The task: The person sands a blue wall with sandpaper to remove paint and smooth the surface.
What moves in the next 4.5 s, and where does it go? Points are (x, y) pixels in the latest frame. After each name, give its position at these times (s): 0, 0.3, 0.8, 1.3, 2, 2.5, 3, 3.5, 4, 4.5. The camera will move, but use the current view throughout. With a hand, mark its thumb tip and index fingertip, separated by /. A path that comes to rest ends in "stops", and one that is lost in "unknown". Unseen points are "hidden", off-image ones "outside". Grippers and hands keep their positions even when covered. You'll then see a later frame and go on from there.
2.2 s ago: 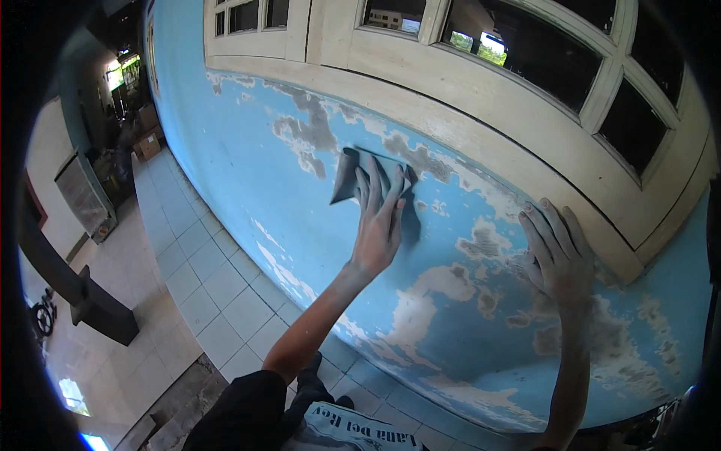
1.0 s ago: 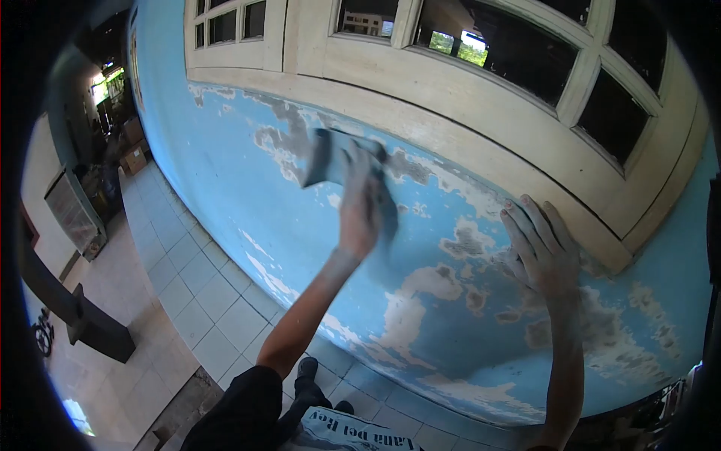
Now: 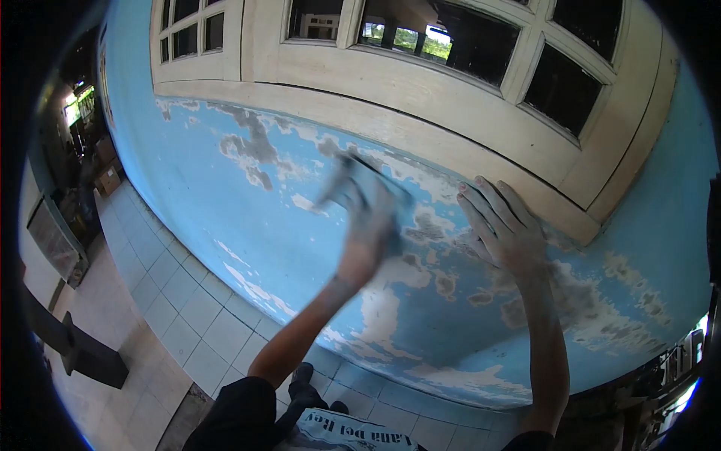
folded blue-grey sandpaper: (364, 187) (368, 187) (380, 214) (387, 208) (395, 187) (409, 200) (415, 226) (370, 179) (395, 221) (316, 165)
left hand: (382, 223)/(387, 195) (376, 219)/(386, 194) (390, 253)/(406, 226) (411, 244)/(395, 192) (421, 230)/(420, 172) (428, 236)/(428, 185) (426, 248)/(437, 206) (397, 226)/(398, 185) (399, 237)/(405, 197) (345, 197)/(336, 154)
right hand: (474, 220)/(463, 196) (474, 221)/(463, 197) (475, 219)/(465, 197) (476, 218)/(466, 196) (482, 222)/(475, 196) (481, 227)/(476, 195) (475, 230)/(475, 196) (473, 229)/(476, 197) (481, 230)/(478, 195) (489, 222)/(480, 196)

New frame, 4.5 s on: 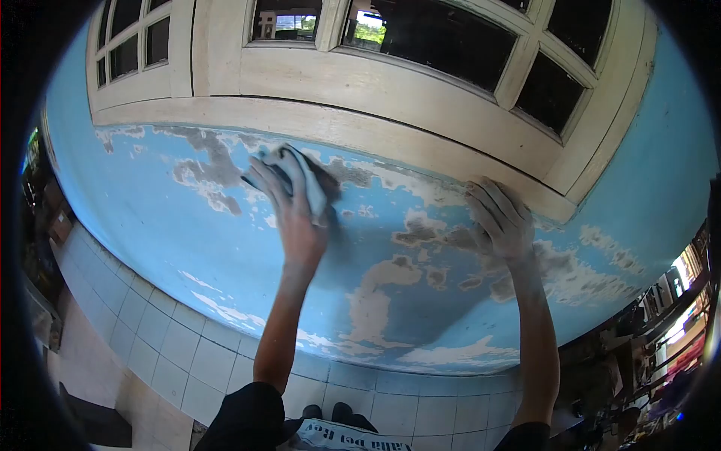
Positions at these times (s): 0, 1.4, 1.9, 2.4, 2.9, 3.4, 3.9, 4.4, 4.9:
folded blue-grey sandpaper: (291, 182) (400, 220) (323, 165) (314, 214) (329, 254) (349, 232) (389, 202) (410, 230) (424, 279)
left hand: (326, 211)/(313, 167) (424, 242)/(420, 189) (356, 189)/(332, 143) (338, 234)/(335, 202) (341, 260)/(338, 224) (374, 239)/(350, 200) (419, 227)/(400, 178) (430, 256)/(426, 213) (440, 278)/(436, 247)

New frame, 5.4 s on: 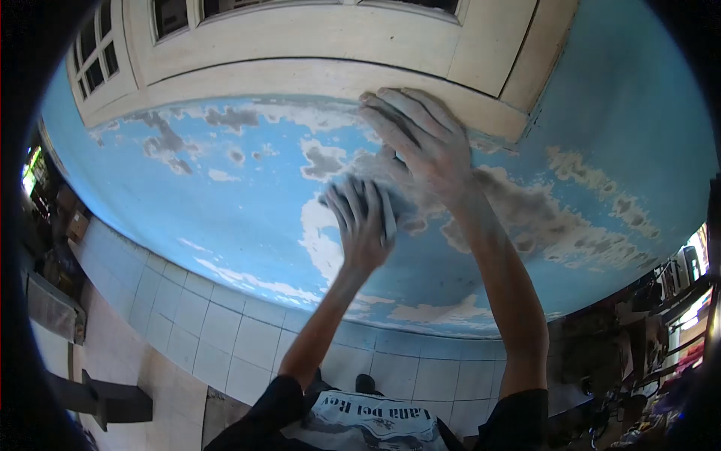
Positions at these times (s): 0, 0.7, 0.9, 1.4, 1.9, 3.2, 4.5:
folded blue-grey sandpaper: (363, 210) (367, 222) (347, 174) (360, 224) (362, 214) (302, 197) (370, 185)
left hand: (389, 210)/(360, 175) (393, 222)/(367, 191) (383, 190)/(355, 156) (381, 218)/(355, 188) (391, 208)/(355, 178) (321, 194)/(302, 184) (399, 186)/(357, 154)
right hand: (383, 144)/(365, 112) (371, 145)/(363, 116) (370, 149)/(366, 116) (367, 149)/(364, 118) (368, 150)/(366, 119) (383, 139)/(376, 119) (411, 141)/(400, 113)

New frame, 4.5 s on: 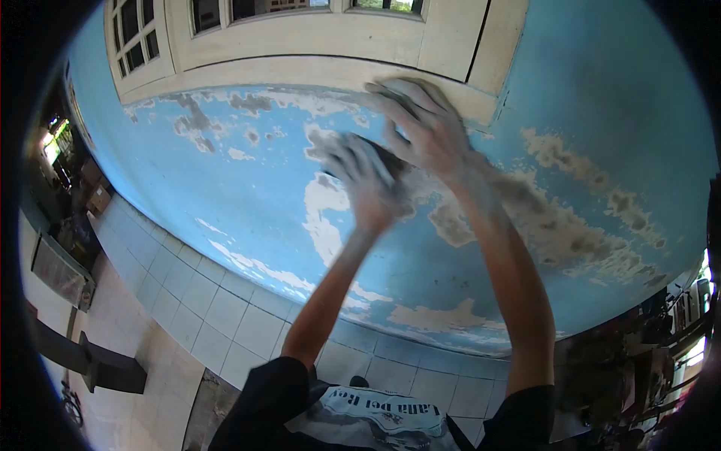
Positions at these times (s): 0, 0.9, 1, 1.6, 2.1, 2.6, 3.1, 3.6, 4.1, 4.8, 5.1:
folded blue-grey sandpaper: (360, 167) (301, 125) (262, 117) (275, 150) (322, 180) (319, 208) (311, 219) (301, 212) (312, 206) (316, 209) (300, 197)
left hand: (388, 170)/(350, 138) (318, 117)/(281, 104) (284, 108)/(259, 99) (290, 143)/(266, 130) (333, 179)/(299, 156) (332, 212)/(318, 185) (326, 231)/(321, 205) (319, 224)/(308, 197) (343, 215)/(311, 195) (337, 205)/(316, 197) (321, 195)/(312, 193)
right hand: (389, 122)/(375, 96) (460, 137)/(444, 108) (459, 137)/(443, 108) (461, 133)/(447, 107) (462, 132)/(451, 106) (462, 131)/(452, 108) (462, 133)/(457, 114) (315, 140)/(298, 131) (297, 139)/(288, 131) (292, 141)/(284, 132) (292, 146)/(283, 137)

